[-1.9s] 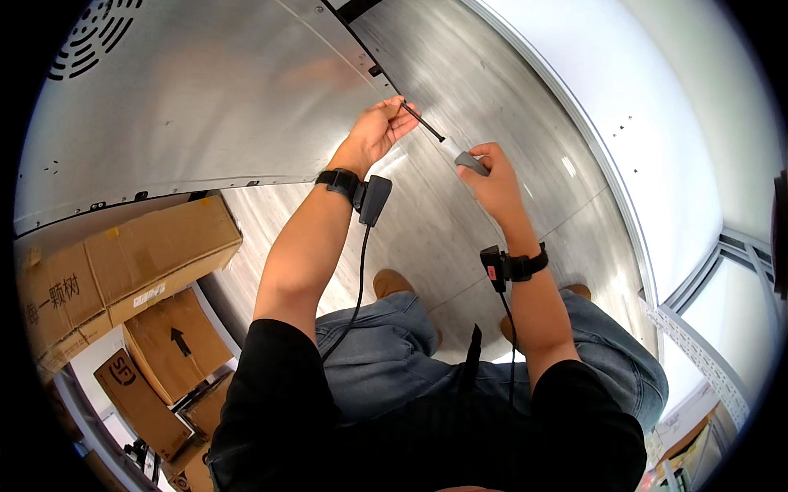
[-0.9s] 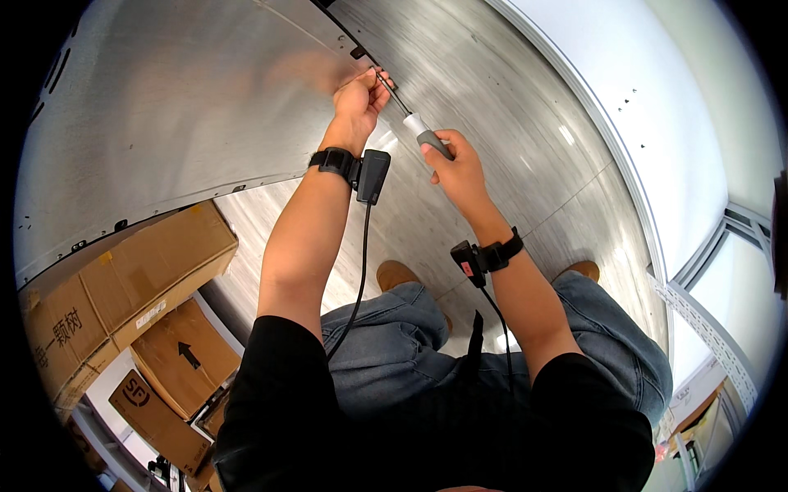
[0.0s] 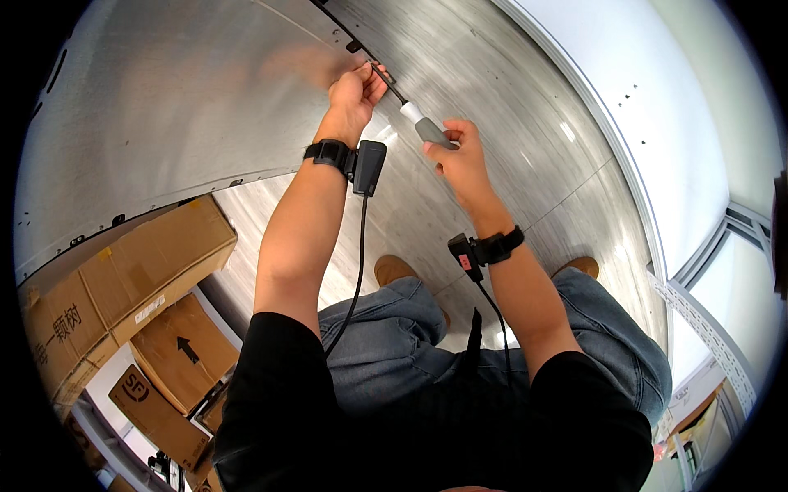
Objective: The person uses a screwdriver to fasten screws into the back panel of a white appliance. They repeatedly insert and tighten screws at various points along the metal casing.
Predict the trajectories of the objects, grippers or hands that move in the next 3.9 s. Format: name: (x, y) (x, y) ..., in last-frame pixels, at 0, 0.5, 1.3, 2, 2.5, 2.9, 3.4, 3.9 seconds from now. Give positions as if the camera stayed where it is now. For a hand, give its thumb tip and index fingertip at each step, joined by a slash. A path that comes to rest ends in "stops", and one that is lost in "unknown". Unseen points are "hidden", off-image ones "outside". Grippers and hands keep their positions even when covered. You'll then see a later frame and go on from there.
grey-handled screwdriver: (415, 116) (415, 114) (414, 113) (414, 112) (411, 113) (433, 122) (541, 145) (618, 220)
left hand: (366, 65)/(375, 63) (366, 66)/(374, 63) (365, 67)/(373, 64) (365, 68)/(379, 64) (362, 68)/(376, 62) (376, 75)/(387, 69) (530, 75)/(535, 78) (637, 140)/(639, 129)
right hand: (429, 139)/(445, 125) (438, 131)/(443, 130) (448, 128)/(445, 134) (452, 126)/(438, 138) (452, 128)/(440, 141) (472, 139)/(461, 148) (549, 166)/(544, 161) (613, 234)/(613, 228)

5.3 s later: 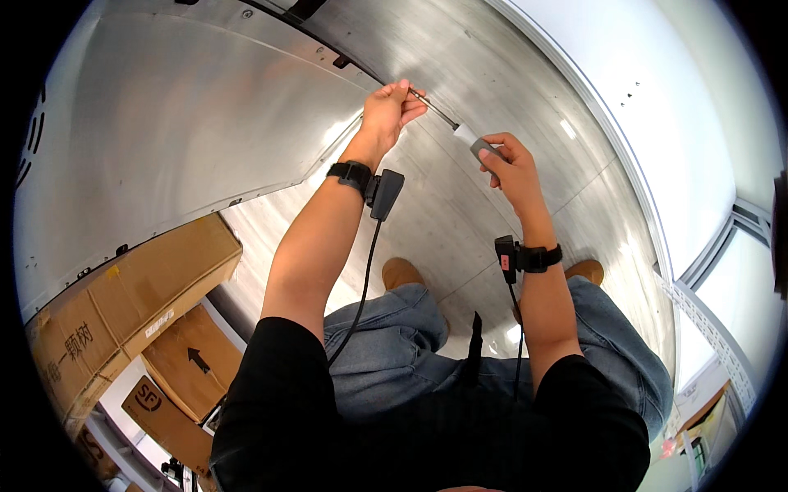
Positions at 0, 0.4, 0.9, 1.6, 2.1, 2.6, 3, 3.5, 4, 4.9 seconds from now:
grey-handled screwdriver: (468, 138) (445, 149) (425, 147) (421, 142) (421, 140) (422, 139) (424, 137) (425, 133) stops
small metal screw: (409, 89) (396, 103) (390, 100) (389, 97) (387, 94) (385, 94) (384, 92) (385, 91) hidden hidden
left hand: (405, 81)/(414, 89) (393, 102)/(399, 101) (386, 101)/(392, 97) (381, 92)/(390, 93) stops
right hand: (483, 151)/(483, 144) (454, 164)/(461, 154) (434, 161)/(438, 158) (426, 158)/(432, 151) (427, 156)/(432, 150) (427, 159)/(439, 147) (437, 153)/(441, 151) (446, 146)/(449, 150) (448, 148)/(449, 152) (456, 144)/(453, 149)

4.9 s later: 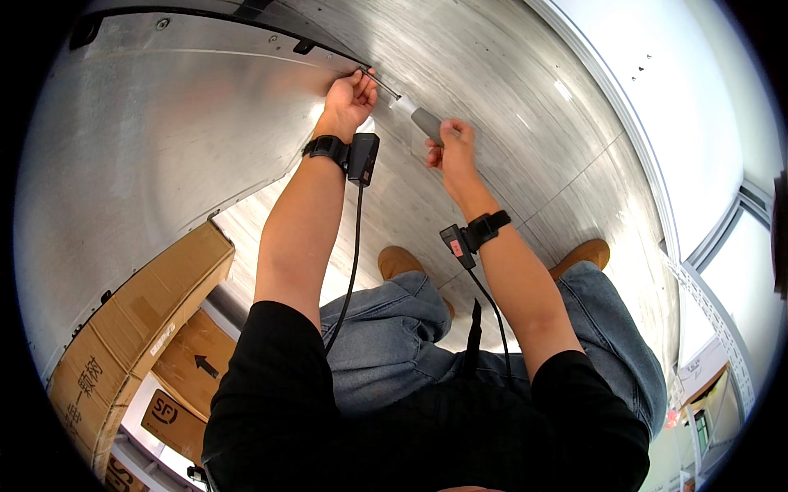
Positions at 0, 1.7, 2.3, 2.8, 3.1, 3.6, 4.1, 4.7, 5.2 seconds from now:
grey-handled screwdriver: (410, 108) (421, 123) (639, 148) (633, 149) (613, 132) (486, 129) (320, 278) (276, 255) (272, 257)
small metal screw: (649, 55) (649, 55) (649, 55) (638, 45) (606, 29) (331, 76) (235, 269) (209, 217) (209, 214)
left hand: (357, 72)/(368, 71) (376, 71)/(385, 70) (631, 40)/(627, 29) (630, 39)/(624, 38) (580, 19)/(585, 25) (328, 69)/(343, 65) (235, 255)/(241, 246) (219, 205)/(227, 195) (221, 203)/(228, 191)
right hand: (444, 121)/(442, 126) (443, 141)/(438, 153) (638, 175)/(632, 165) (634, 176)/(629, 169) (621, 162)/(614, 155) (523, 163)/(524, 142) (347, 294)/(351, 270) (292, 281)/(296, 258) (287, 281)/(292, 259)

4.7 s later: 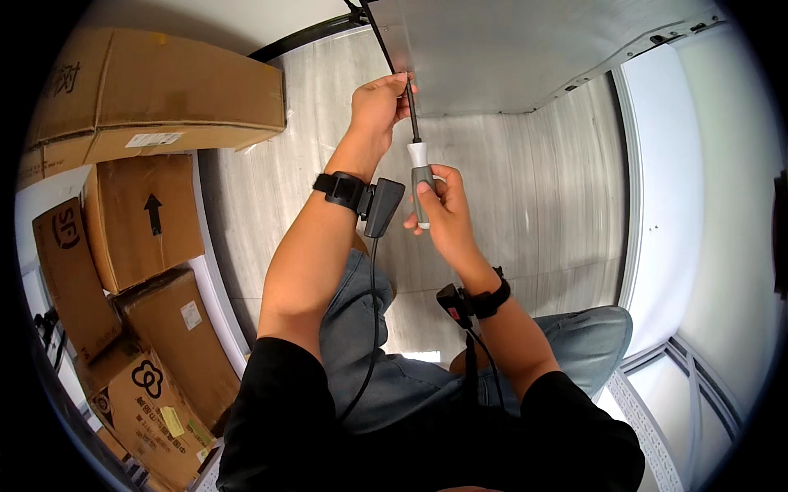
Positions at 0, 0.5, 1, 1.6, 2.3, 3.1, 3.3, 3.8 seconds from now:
right hand: (421, 186)/(426, 173) (419, 183)/(424, 171) (416, 178)/(422, 173) (428, 172)/(414, 182) stops

